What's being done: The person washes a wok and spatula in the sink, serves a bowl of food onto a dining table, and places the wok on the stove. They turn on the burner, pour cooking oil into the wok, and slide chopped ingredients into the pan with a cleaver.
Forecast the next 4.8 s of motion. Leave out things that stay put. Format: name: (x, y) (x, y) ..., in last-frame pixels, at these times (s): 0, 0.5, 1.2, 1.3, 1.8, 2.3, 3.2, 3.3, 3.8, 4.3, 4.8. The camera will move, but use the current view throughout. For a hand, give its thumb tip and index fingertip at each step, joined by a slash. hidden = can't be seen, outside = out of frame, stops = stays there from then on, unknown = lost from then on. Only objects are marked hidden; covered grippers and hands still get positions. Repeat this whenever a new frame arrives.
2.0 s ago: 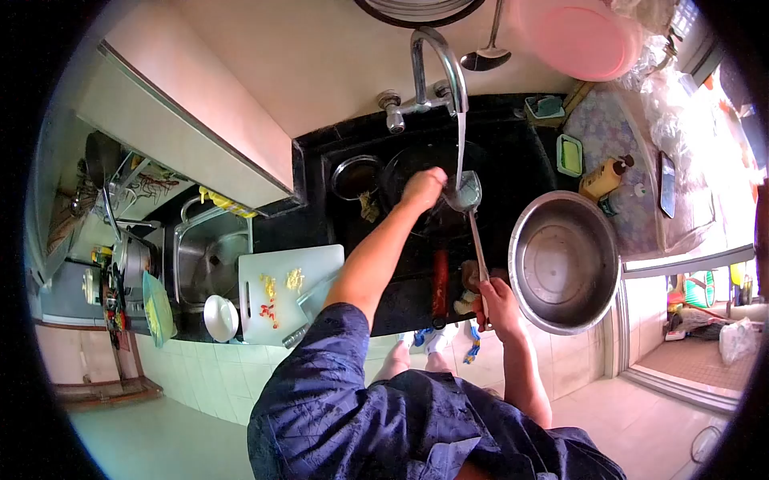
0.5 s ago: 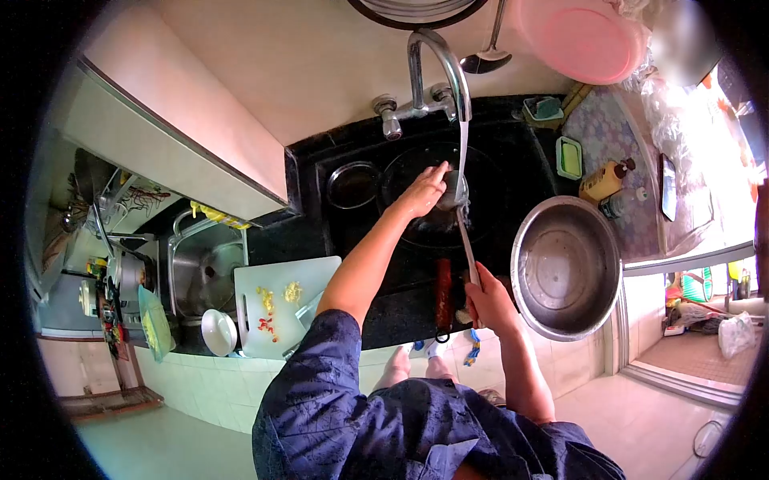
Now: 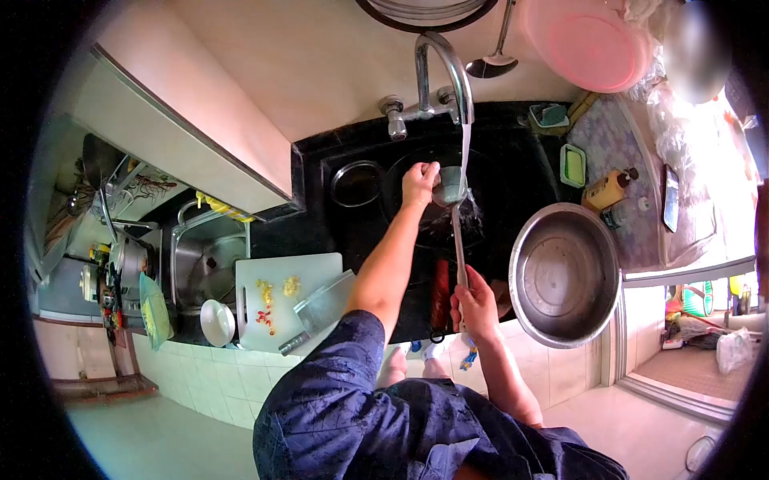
black wok with red-brown handle: (442, 202) (442, 202) (442, 202) (442, 202) (442, 202) (462, 229) (374, 264) (369, 270) (306, 376) (249, 433) (301, 402)
metal spatula: (458, 230) (449, 204) (455, 205) (453, 205) (448, 175) (506, 186) (478, 210) (480, 218) (496, 276) (429, 332) (440, 300)
left hand: (438, 164)/(433, 174) (404, 206)/(397, 205) (454, 189)/(454, 203) (450, 195)/(450, 208) (450, 186)/(449, 200) (430, 282)/(422, 286) (298, 318)/(291, 307) (293, 320)/(286, 307) (271, 324)/(262, 318) (254, 339)/(252, 335) (299, 350)/(293, 341)
right hand: (457, 287)/(464, 265) (476, 249)/(476, 229) (449, 125)/(468, 115) (448, 123)/(461, 115) (473, 210)/(482, 200) (523, 214)/(527, 203) (508, 246)/(511, 226) (510, 254)/(513, 232) (526, 304)/(528, 282) (466, 365)/(473, 345) (451, 311)/(461, 297)

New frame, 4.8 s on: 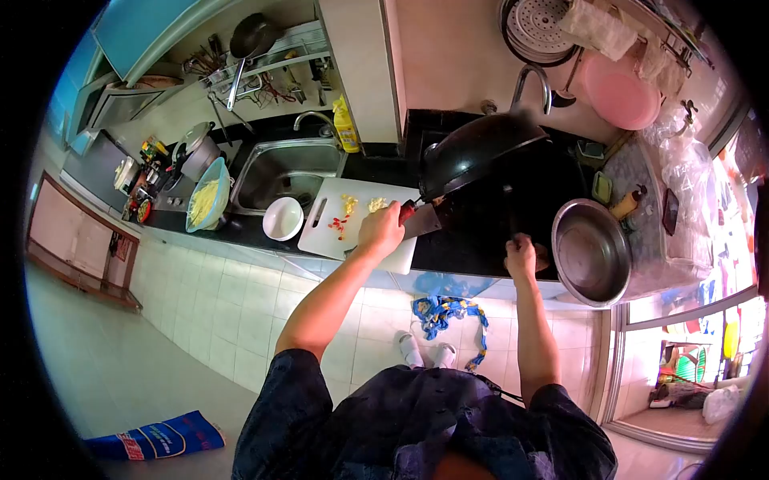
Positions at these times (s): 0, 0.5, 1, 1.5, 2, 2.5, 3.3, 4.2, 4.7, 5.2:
black wok with red-brown handle: (481, 154) (449, 180) (278, 258) (150, 329) (116, 288) (114, 224) (148, 172) (161, 168) stops
metal spatula: (512, 216) (497, 201) (291, 262) (165, 172) stops
left hand: (397, 223)/(394, 216) (445, 274)/(441, 272) (305, 379)/(304, 368) (183, 380)/(182, 378) (134, 320)/(134, 320) (114, 256)/(115, 256) (133, 204)/(134, 204) (144, 199)/(145, 201) (134, 219)/(139, 219) (134, 218)/(138, 218)
right hand: (510, 242)/(517, 237) (527, 245)/(523, 237) (334, 291)/(329, 269) (176, 284)/(185, 285) (163, 232)/(163, 224) (168, 204)/(167, 203) (169, 202)/(174, 198) (168, 204)/(169, 200) (148, 226)/(151, 223) (149, 215)/(154, 215)

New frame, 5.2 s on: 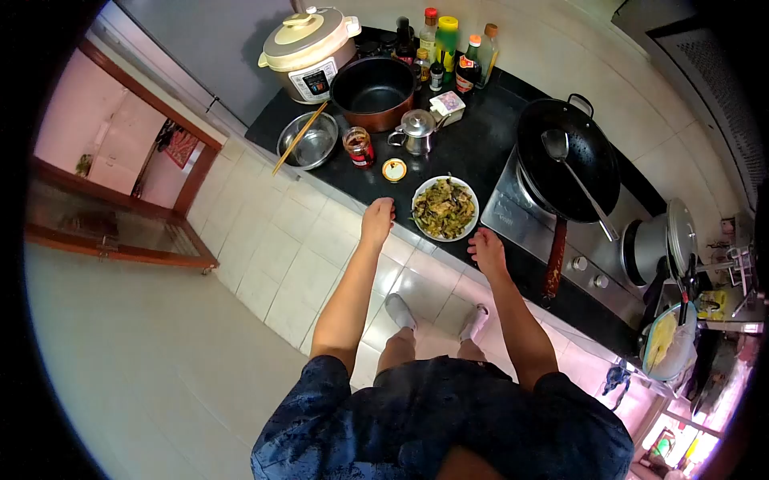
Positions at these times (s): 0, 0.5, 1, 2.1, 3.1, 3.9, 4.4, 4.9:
white bowl of cooked greens: (445, 209) (444, 209) (396, 233) (132, 204) (138, 207) (153, 206) (162, 209) (172, 228)
left hand: (388, 199)/(394, 201) (412, 177)/(415, 192) (361, 218)/(371, 218) (139, 224)/(145, 214) (153, 228)/(154, 225) (164, 220)/(163, 217) (179, 224)/(178, 229) (194, 245)/(195, 250)
right hand: (478, 233)/(476, 231) (473, 222)/(469, 224) (435, 234)/(436, 239) (151, 181)/(156, 184) (195, 175)/(203, 177) (195, 187)/(198, 189) (184, 191)/(187, 190) (197, 215)/(199, 214)

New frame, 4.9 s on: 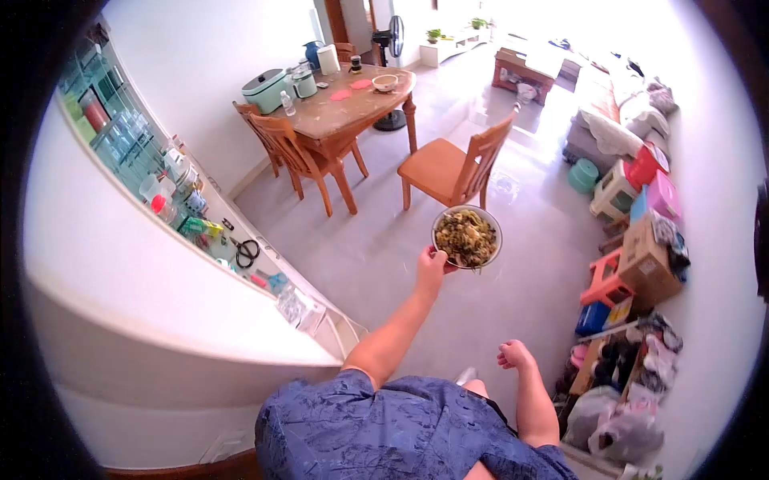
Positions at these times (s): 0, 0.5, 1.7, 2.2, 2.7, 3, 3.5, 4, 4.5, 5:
white bowl of cooked greens: (466, 238) (403, 129) (357, 71) (412, 37) hidden hidden hidden hidden hidden hidden
left hand: (442, 253)/(444, 247) (383, 162)/(384, 160) (351, 89)/(351, 92) (476, 106)/(467, 114) (587, 244)/(576, 237) (607, 337)/(604, 330) outside/(568, 478) outside outside (154, 444)/(161, 443)
right hand: (501, 347)/(498, 351) (512, 238)/(511, 242) (491, 230)/(489, 232) (454, 243)/(452, 250) (518, 296)/(500, 307) (562, 372)/(536, 366) (510, 478)/(501, 469) outside outside (216, 475)/(242, 472)

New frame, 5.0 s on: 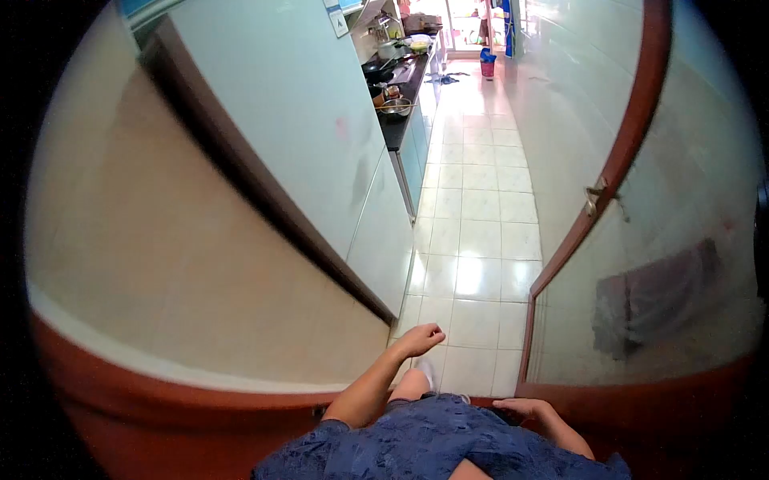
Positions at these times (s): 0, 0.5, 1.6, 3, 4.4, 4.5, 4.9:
black wok with red-brown handle: (380, 67) (380, 67) (380, 67) (380, 67) (379, 53) stops
left hand: (444, 336)/(439, 337) (466, 194)/(458, 207) (449, 75)/(449, 79) (422, 64)/(425, 68) (410, 47)/(407, 49) stops
right hand: (492, 404)/(492, 410) (510, 278)/(516, 284) (461, 87)/(462, 91) (408, 66)/(406, 65) (420, 57)/(415, 56) stops

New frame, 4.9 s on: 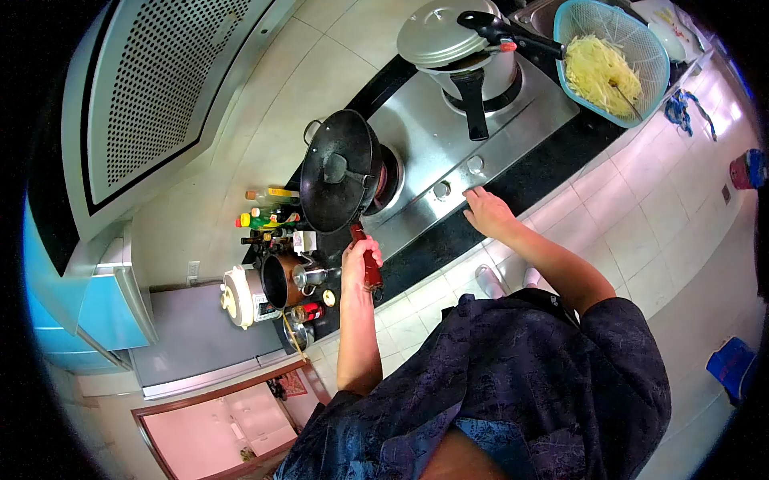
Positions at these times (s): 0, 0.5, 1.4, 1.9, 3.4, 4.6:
left hand: (370, 240)/(369, 237) (368, 236)/(368, 233) (376, 233)/(376, 231) (373, 238)/(372, 239) (365, 277)/(375, 282) (543, 376)/(550, 378)
right hand: (467, 212)/(468, 196) (472, 211)/(476, 198) (496, 208)/(498, 194) (493, 221)/(495, 205) (587, 285)/(588, 271) (384, 195)/(379, 193)

